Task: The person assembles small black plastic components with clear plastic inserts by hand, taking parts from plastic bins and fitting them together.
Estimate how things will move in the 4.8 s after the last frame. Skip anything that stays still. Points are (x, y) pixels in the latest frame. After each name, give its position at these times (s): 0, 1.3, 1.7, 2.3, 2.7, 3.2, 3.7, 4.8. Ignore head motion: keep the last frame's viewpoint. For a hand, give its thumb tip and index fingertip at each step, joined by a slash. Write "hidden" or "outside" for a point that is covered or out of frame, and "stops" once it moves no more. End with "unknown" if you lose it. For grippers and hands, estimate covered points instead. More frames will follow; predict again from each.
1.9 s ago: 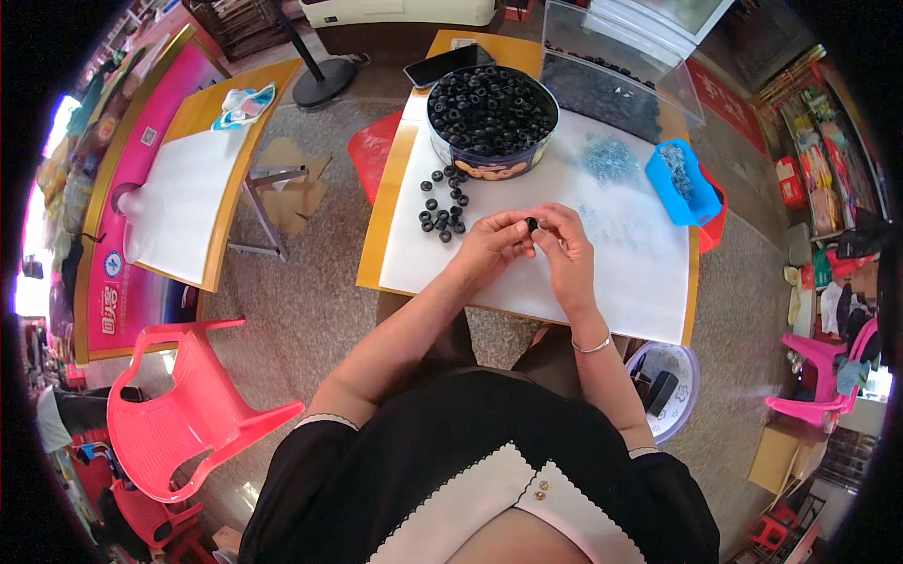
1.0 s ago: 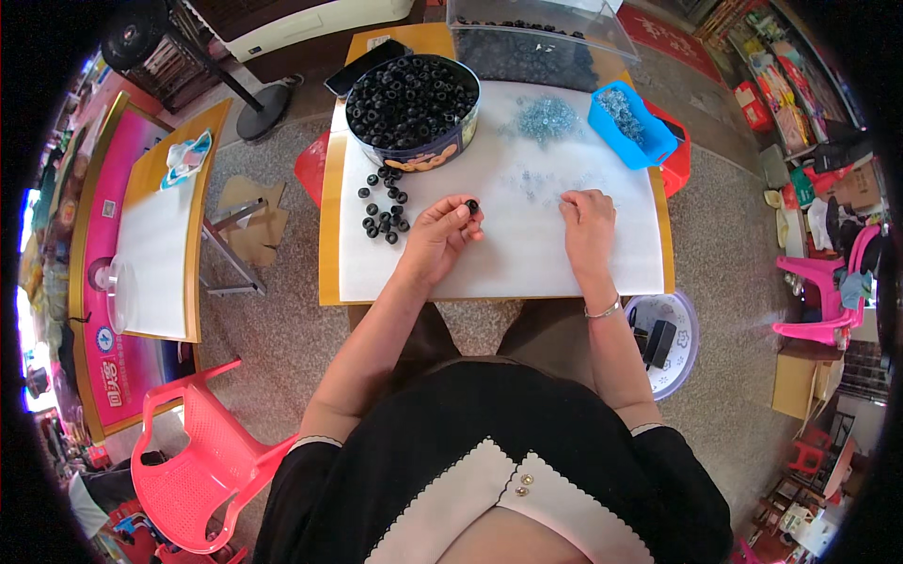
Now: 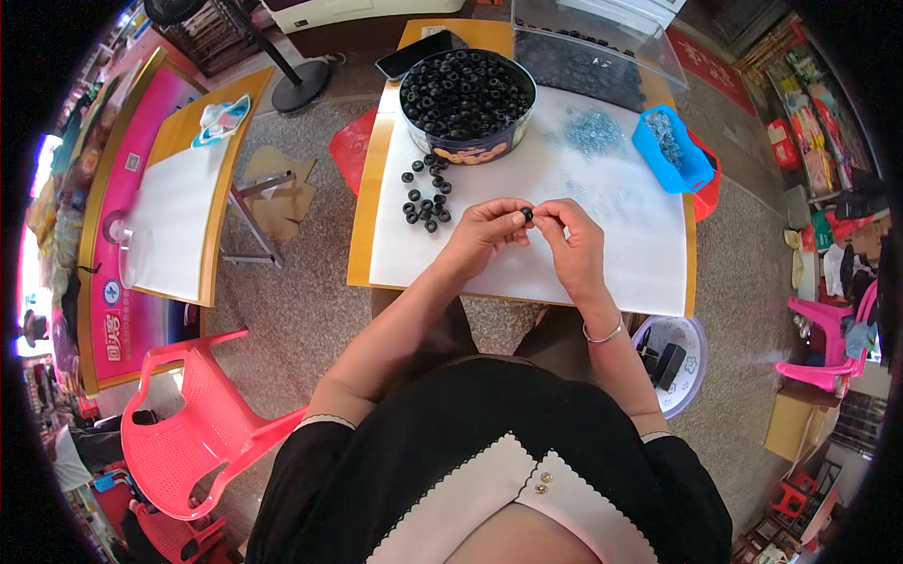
black plastic ring component: (526, 214) (528, 212) (527, 212) (510, 199) (509, 200) (516, 203) (521, 210) (526, 217)
left hand: (519, 214)/(529, 208) (519, 212)/(529, 207) (519, 212)/(527, 207) (500, 198)/(509, 196) (501, 198)/(511, 196) (506, 204)/(518, 199) (511, 209)/(520, 203) (522, 220)/(529, 210)
right hand: (542, 219)/(541, 213) (505, 109)/(500, 113) (498, 102)/(497, 100) (537, 217)/(534, 205) (538, 224)/(537, 213) (539, 209)/(537, 203) (536, 216)/(536, 208) (539, 225)/(539, 217)

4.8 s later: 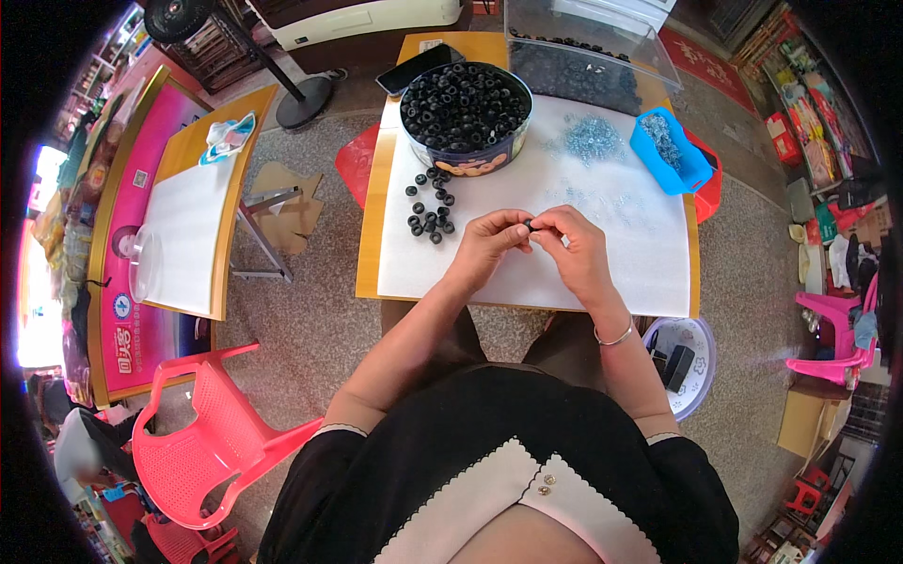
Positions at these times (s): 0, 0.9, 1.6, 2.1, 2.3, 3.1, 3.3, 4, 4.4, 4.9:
left hand: (524, 228)/(531, 219) (518, 223)/(530, 223) (511, 212)/(523, 221) (513, 216)/(526, 220) (512, 218)/(527, 221) (512, 212)/(525, 211) (509, 211)/(523, 212) (514, 214)/(526, 212) (516, 218)/(527, 221) (515, 223)/(527, 229)
right hand: (540, 232)/(540, 224) (536, 237)/(520, 214) (525, 226)/(514, 209) (533, 228)/(513, 210) (533, 230)/(515, 212) (533, 221)/(534, 212) (536, 219)/(535, 212) (531, 229)/(531, 216) (535, 228)/(525, 203) (528, 236)/(517, 216)

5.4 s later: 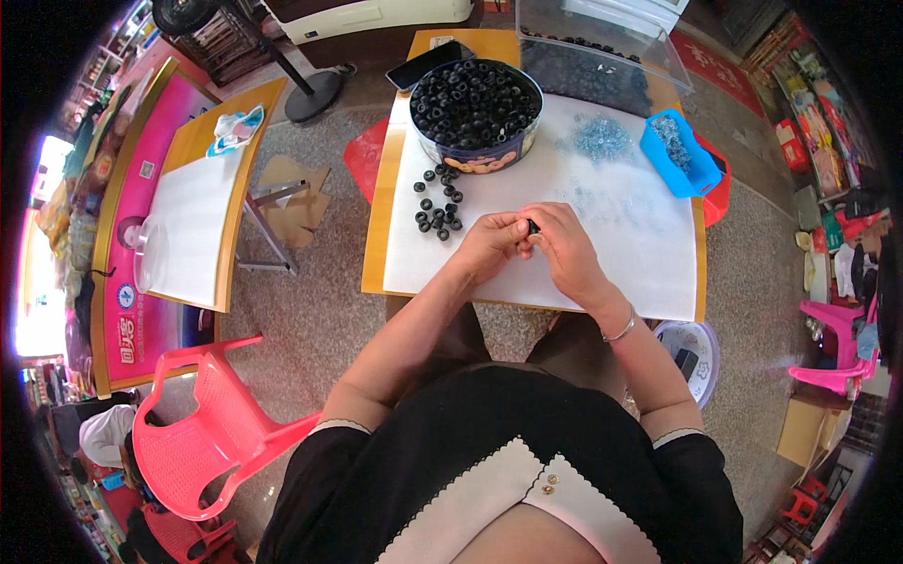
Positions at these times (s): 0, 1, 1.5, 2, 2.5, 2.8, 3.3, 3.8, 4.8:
black plastic ring component: (532, 227) (526, 215) (527, 219) (529, 224) (526, 214) (532, 218) (528, 214) (552, 232) (558, 260)
left hand: (521, 219)/(535, 227) (516, 208)/(531, 217) (516, 212)/(536, 218) (519, 210)/(538, 217) (516, 211)/(526, 214) (522, 219)/(530, 219) (519, 214)/(528, 212) (532, 224)/(549, 229) (544, 253)/(559, 257)
right hand: (538, 238)/(527, 216) (535, 225)/(531, 204) (534, 232)/(529, 205) (530, 230)/(523, 208) (543, 223)/(541, 203) (548, 223)/(545, 214) (552, 222)/(548, 212) (570, 238)/(565, 230) (554, 270)/(543, 253)

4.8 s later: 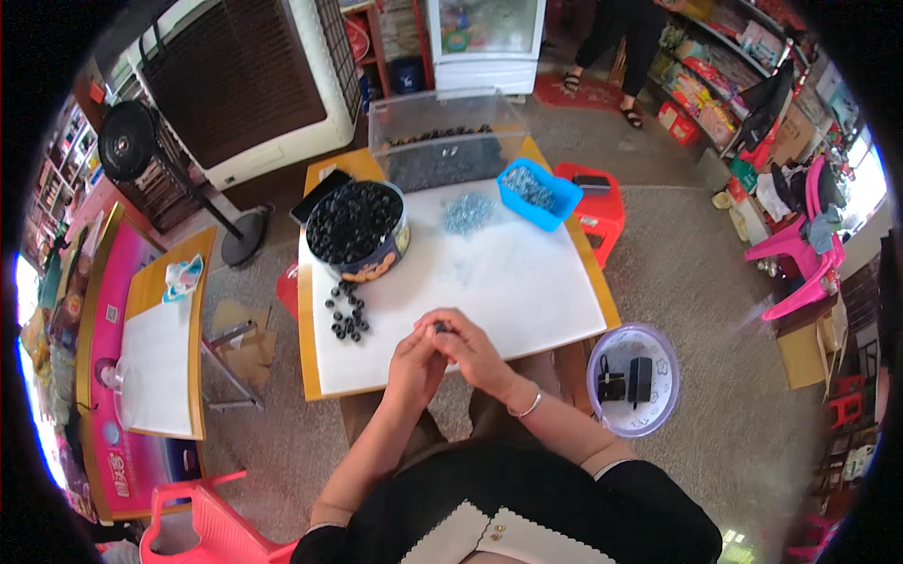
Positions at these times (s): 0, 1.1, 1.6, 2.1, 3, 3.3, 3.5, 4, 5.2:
black plastic ring component: (442, 327) (422, 314) hidden hidden hidden hidden hidden hidden hidden
black plastic ring component: hidden hidden hidden hidden (413, 274) (412, 293) (413, 296) (421, 295) (404, 299)
left hand: (430, 326)/(445, 325) (407, 312)/(427, 309) (403, 298)/(412, 294) (418, 305)/(426, 302) (397, 298)/(403, 285) (408, 301)/(411, 288) (410, 304)/(411, 293) (418, 304)/(416, 295) (398, 303)/(403, 291)
right hand: (437, 336)/(425, 326) (427, 325)/(417, 303) (455, 147)/(456, 138) (404, 172)/(401, 168) (419, 273)/(411, 270) (420, 291)/(416, 289) (419, 294)/(417, 292) (428, 295)/(423, 291) (416, 309)/(409, 290)

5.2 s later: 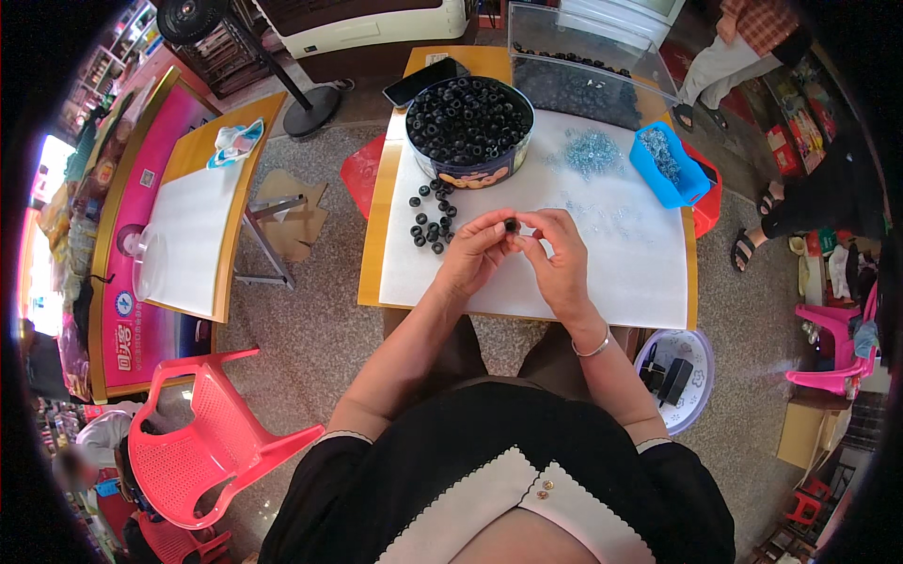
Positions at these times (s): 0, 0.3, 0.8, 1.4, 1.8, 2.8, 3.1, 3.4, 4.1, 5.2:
left hand: (500, 225)/(508, 213) (506, 231)/(511, 216) (510, 228)/(521, 227) (506, 231)/(513, 225) (501, 226)/(508, 219) (513, 228)/(523, 222) (514, 228)/(522, 219) (511, 224)/(520, 217) (513, 225)/(523, 219) (509, 218)/(520, 213)
right hand: (523, 240)/(524, 218) (525, 236)/(525, 218) (533, 238)/(530, 222) (570, 242)/(570, 227) (602, 233)/(603, 228) (537, 230)/(533, 223) (533, 234)/(529, 226) (540, 222)/(537, 217) (531, 211)/(531, 203) (516, 145)/(513, 144)

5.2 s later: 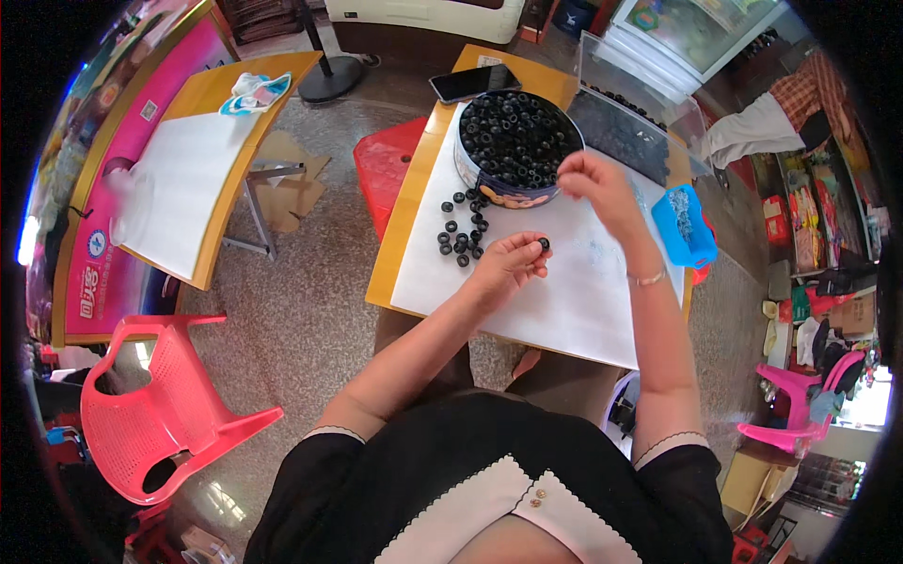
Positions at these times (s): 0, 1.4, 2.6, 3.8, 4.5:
black plastic ring component: (543, 244) (544, 250) (550, 265) (549, 257) hidden
small black plastic cap: (559, 176) (550, 255) hidden hidden hidden
left hand: (537, 244)/(546, 240) (537, 249)/(545, 243) (543, 262)/(551, 262) (537, 251)/(544, 263) (540, 246)/(556, 249)
right hand: (565, 177)/(561, 174) (559, 260)/(558, 249) (558, 274)/(549, 254) (553, 266)/(550, 249) (639, 92)/(642, 78)

